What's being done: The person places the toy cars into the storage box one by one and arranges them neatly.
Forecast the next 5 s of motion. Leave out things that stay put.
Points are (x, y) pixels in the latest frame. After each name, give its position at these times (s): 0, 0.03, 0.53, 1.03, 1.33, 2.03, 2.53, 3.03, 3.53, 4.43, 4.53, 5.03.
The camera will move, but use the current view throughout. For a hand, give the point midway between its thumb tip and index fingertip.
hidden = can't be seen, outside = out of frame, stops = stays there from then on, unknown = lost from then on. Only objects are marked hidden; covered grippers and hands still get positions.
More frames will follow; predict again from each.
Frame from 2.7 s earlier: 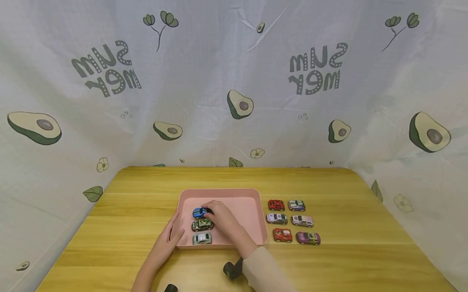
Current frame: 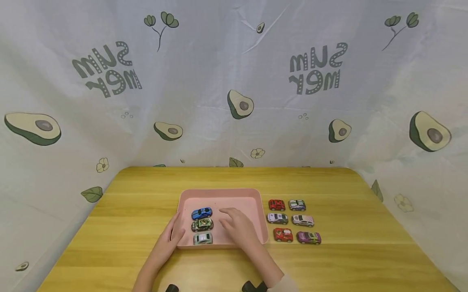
right hand: (228, 215) (228, 216) (238, 219) (249, 221) (258, 223) (278, 227) (291, 229) (305, 233) (311, 236) (313, 236) (313, 236) (310, 234)

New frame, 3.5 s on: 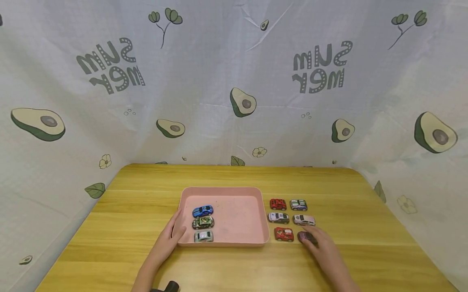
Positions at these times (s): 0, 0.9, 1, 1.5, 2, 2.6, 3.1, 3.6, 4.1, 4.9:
purple toy car: (309, 237) (310, 237) (309, 237) (307, 234) (296, 230) (274, 226) (255, 227) (238, 230) (229, 234) (228, 233)
right hand: (312, 236) (314, 236) (314, 236) (311, 234) (300, 231) (278, 227) (258, 227) (240, 230) (231, 234) (229, 237)

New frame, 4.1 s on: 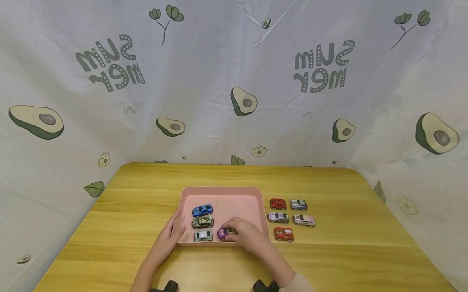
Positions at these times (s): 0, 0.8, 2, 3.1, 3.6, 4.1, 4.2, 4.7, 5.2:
pale pink toy car: (304, 220) (304, 220) (304, 220) (304, 220) (304, 220) (303, 219) (304, 219) (304, 217) (300, 211)
right hand: (231, 234) (229, 236) (252, 223) (297, 218) (311, 215) (314, 219) (313, 219) (314, 217) (309, 212)

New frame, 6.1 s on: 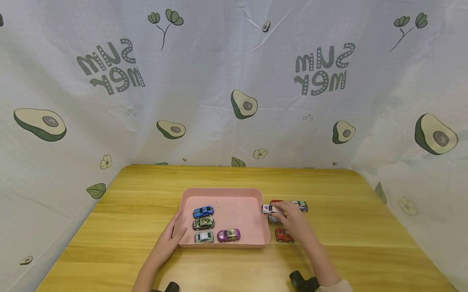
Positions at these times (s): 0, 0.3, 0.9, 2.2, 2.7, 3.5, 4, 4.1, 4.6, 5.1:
pale pink toy car: (273, 210) (263, 212) (239, 217) (227, 223) stops
right hand: (281, 211) (271, 213) (246, 217) (235, 221) (255, 214) (301, 207) (312, 205) stops

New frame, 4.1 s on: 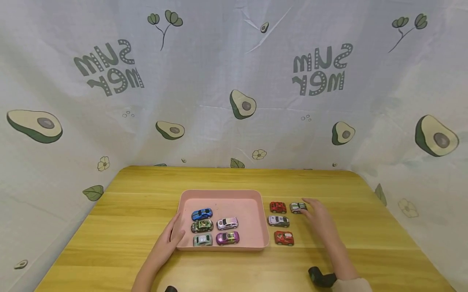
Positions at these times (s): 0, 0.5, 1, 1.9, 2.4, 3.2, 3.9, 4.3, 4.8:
white and green striped toy car: (298, 208) (299, 207) (299, 207) (299, 208) (299, 207) (287, 203) (268, 201) (257, 201) (245, 203)
right hand: (312, 205) (312, 207) (311, 207) (311, 209) (310, 207) (299, 203) (278, 202) (267, 202) (254, 204)

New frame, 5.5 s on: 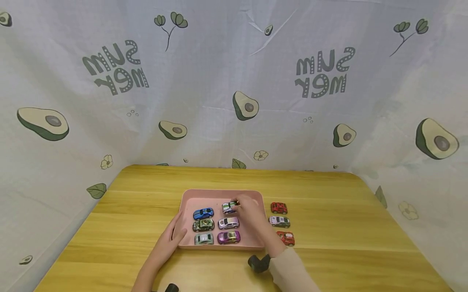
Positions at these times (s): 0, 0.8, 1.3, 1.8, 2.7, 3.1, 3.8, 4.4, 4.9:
right hand: (240, 207) (236, 210) (238, 210) (246, 208) (269, 220) (281, 227) (293, 241) (297, 240) (297, 240)

